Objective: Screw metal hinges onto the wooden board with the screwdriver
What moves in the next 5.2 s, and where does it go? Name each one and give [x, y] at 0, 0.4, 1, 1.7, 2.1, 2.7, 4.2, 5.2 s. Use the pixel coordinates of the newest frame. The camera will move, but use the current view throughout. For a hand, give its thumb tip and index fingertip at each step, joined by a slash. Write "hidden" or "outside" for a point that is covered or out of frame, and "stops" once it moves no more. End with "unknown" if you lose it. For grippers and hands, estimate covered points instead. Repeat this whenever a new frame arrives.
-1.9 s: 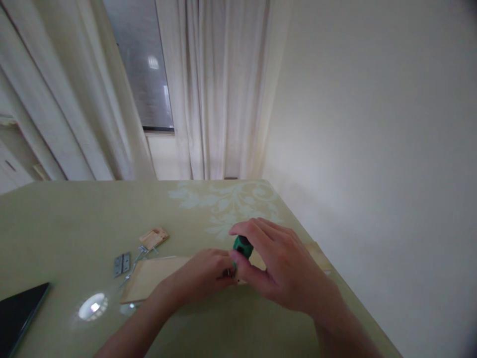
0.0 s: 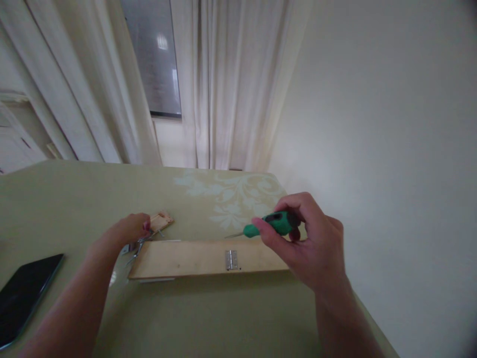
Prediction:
green-handled screwdriver: [267, 227] [283, 222] [293, 231] [288, 258] [294, 341] [302, 334] [287, 346] [280, 342]
silver metal hinge: [232, 260] [232, 260] [232, 265] [160, 214] [131, 244] stops
right hand: [256, 221]/[280, 218] [263, 214]/[289, 216] [279, 217]/[308, 223] [316, 255]/[313, 247] [290, 324]/[301, 320] [315, 325]/[294, 315] [271, 343]/[279, 342] [265, 340]/[269, 330]

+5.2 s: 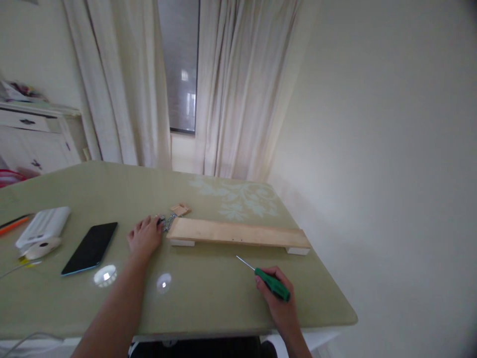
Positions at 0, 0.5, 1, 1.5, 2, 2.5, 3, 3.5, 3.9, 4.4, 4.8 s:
green-handled screwdriver: [266, 279] [267, 279] [270, 279] [271, 279] [270, 278] [268, 278] [267, 278] [268, 278] [268, 278] [255, 295] [149, 251]
right hand: [257, 275]/[260, 276] [257, 276]/[260, 278] [259, 275]/[261, 276] [259, 274]/[261, 276] [259, 274]/[261, 277] [258, 273]/[261, 277] [257, 273]/[261, 276] [257, 273]/[261, 277] [257, 274]/[261, 277] [245, 296]/[249, 288] [151, 256]/[151, 251]

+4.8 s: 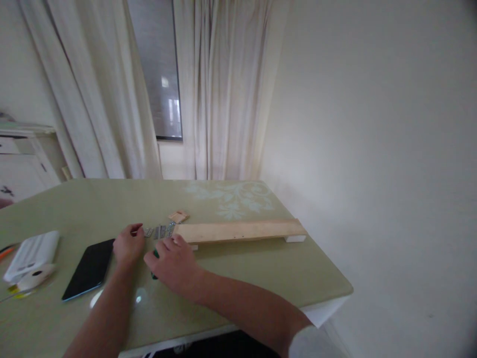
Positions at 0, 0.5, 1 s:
green-handled screwdriver: [156, 259] [165, 252] [165, 252]
right hand: [157, 263]/[156, 259] [187, 249]/[189, 233] [293, 244]/[282, 223]

